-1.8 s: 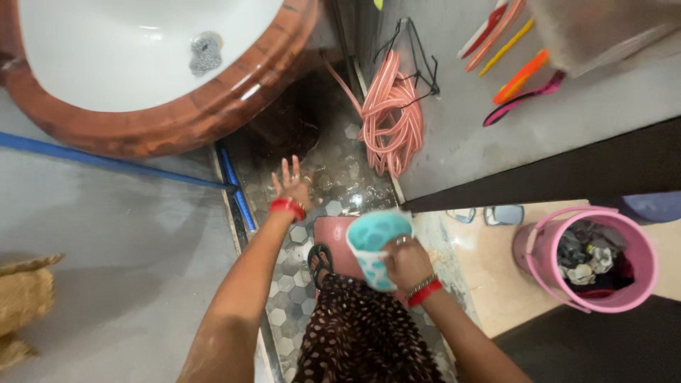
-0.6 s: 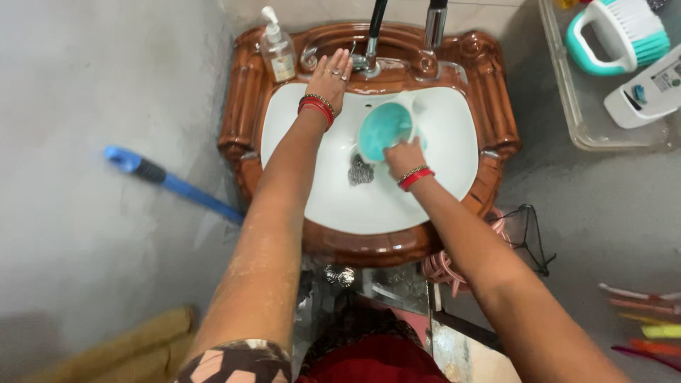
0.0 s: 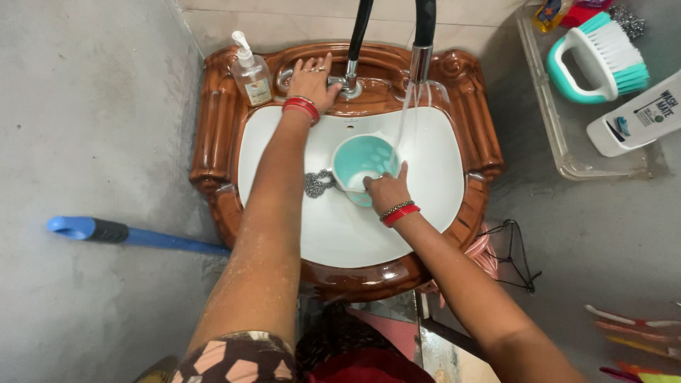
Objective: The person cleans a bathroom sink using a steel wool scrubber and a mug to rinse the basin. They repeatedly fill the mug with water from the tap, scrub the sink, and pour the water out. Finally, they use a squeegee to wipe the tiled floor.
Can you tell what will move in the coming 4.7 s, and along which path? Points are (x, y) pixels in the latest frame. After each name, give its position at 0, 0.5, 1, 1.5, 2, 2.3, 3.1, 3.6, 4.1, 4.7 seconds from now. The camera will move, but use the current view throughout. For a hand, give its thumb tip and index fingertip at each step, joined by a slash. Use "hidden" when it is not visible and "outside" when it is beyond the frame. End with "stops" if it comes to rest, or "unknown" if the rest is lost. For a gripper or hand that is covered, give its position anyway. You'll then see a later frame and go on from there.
white mug with teal dots: (365, 167) (384, 174) (387, 171) (402, 176) (390, 170) (390, 173) (390, 172) (393, 174) (410, 161) (414, 145)
left hand: (339, 88)/(326, 53) (361, 167)/(350, 146) (369, 176)/(356, 164) (390, 197)/(368, 170) (387, 194)/(349, 173) (383, 195)/(349, 172) (382, 196)/(347, 174) (379, 200)/(348, 173) (363, 164)/(357, 147) (343, 99)/(335, 71)
right hand: (376, 192)/(371, 191) (396, 197)/(396, 196) (396, 205)/(389, 198) (387, 206)/(387, 192) (394, 202)/(388, 191) (386, 210)/(391, 199) (393, 207)/(390, 198) (401, 206)/(399, 204) (413, 191)/(411, 177) (416, 175)/(420, 158)

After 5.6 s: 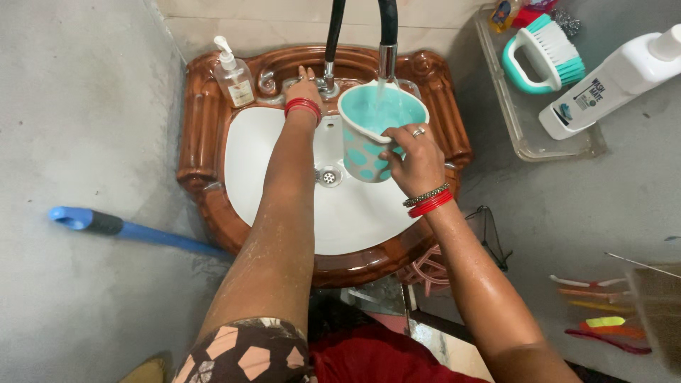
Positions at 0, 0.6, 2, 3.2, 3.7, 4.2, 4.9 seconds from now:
white mug with teal dots: (380, 130) (378, 145) (445, 363) (361, 214) (384, 301) (364, 240) (366, 296)
left hand: (314, 103)/(306, 67) (310, 77)/(307, 80) (347, 305)/(351, 302) (325, 194)/(319, 189) (313, 234)/(304, 238) (320, 227)/(313, 224) (322, 266)/(334, 253)
right hand: (383, 154)/(386, 137) (386, 162)/(388, 148) outside/(451, 379) (369, 234)/(371, 223) (385, 305)/(385, 296) (359, 253)/(360, 245) (364, 292)/(365, 286)

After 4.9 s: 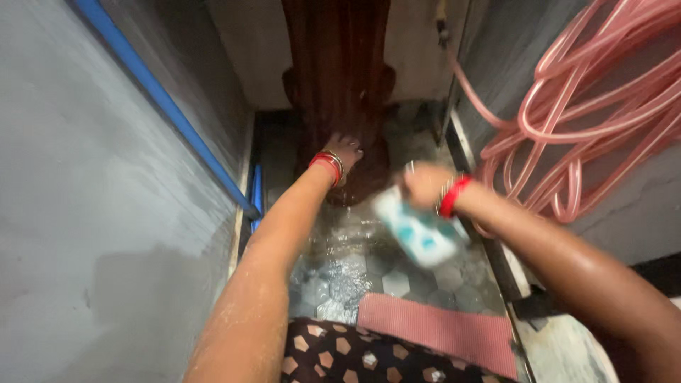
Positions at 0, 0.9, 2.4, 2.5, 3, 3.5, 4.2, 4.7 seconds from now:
white mug with teal dots: (420, 226) (416, 192) outside outside outside outside outside outside
left hand: (340, 178)/(358, 156) (378, 101)/(390, 80) outside outside outside outside outside outside
right hand: (406, 197)/(408, 191) (409, 167)/(420, 162) outside outside outside outside outside outside

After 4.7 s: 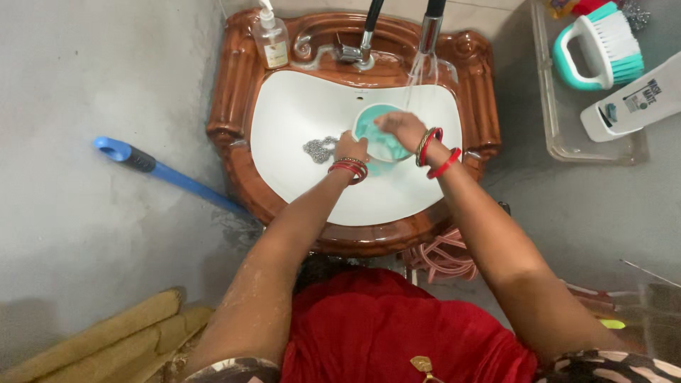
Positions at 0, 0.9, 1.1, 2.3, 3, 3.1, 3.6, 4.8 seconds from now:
white mug with teal dots: (380, 137) (405, 141) (402, 136) (389, 87) (385, 87) (384, 87) (392, 73) (491, 358)
left hand: (365, 139)/(358, 139) (425, 80)/(415, 86) (423, 87)/(420, 97) (344, 48)/(338, 47) (342, 48)/(333, 49) (342, 49)/(332, 48) (345, 42)/(339, 44) (381, 262)/(390, 263)
right hand: (387, 127)/(383, 127) (407, 159)/(408, 147) (406, 157)/(406, 144) (401, 113)/(407, 101) (397, 115)/(404, 104) (399, 115)/(405, 102) (413, 100)/(413, 87) (492, 360)/(490, 345)

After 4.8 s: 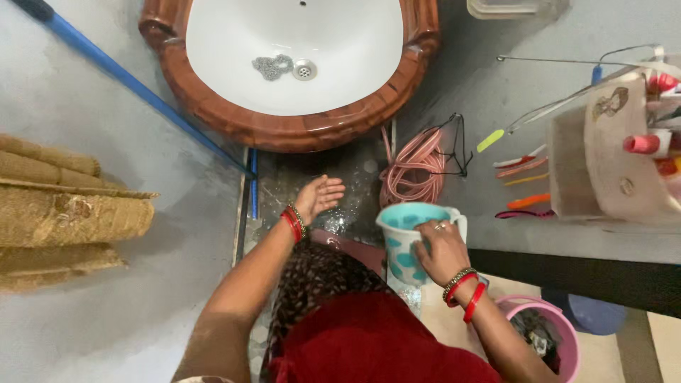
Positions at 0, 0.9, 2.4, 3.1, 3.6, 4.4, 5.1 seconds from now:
white mug with teal dots: (415, 240) (422, 283) (366, 59) (324, 56) stops
left hand: (323, 173)/(335, 178) (214, 139)/(228, 121) (241, 170)/(234, 151) (253, 45)/(250, 40) outside outside outside
right hand: (417, 243)/(416, 230) (424, 273)/(419, 267) (346, 83)/(347, 74) (312, 68)/(317, 61) outside/(304, 8) outside outside

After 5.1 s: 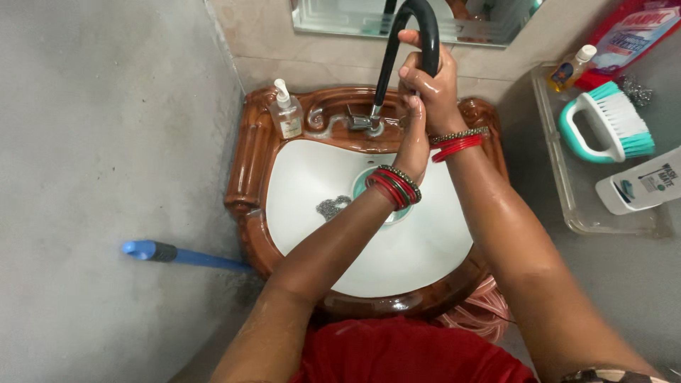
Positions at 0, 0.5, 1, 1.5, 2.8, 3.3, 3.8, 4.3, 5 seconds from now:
black curved faucet spout: (426, 21) (437, 30) (424, 29) (392, 14) (398, 7) (395, 8) (405, 13) (404, 6) outside
left hand: (415, 102)/(420, 88) (443, 101)/(429, 61) (435, 64)/(423, 49) (397, 17)/(388, 18) (399, 30)/(389, 26) (390, 31)/(386, 29) (423, 56)/outside (422, 54)/outside (410, 40)/outside
right hand: (409, 64)/(405, 39) (424, 141)/(411, 134) (438, 94)/(438, 94) outside (387, 52)/(372, 51) outside outside outside outside

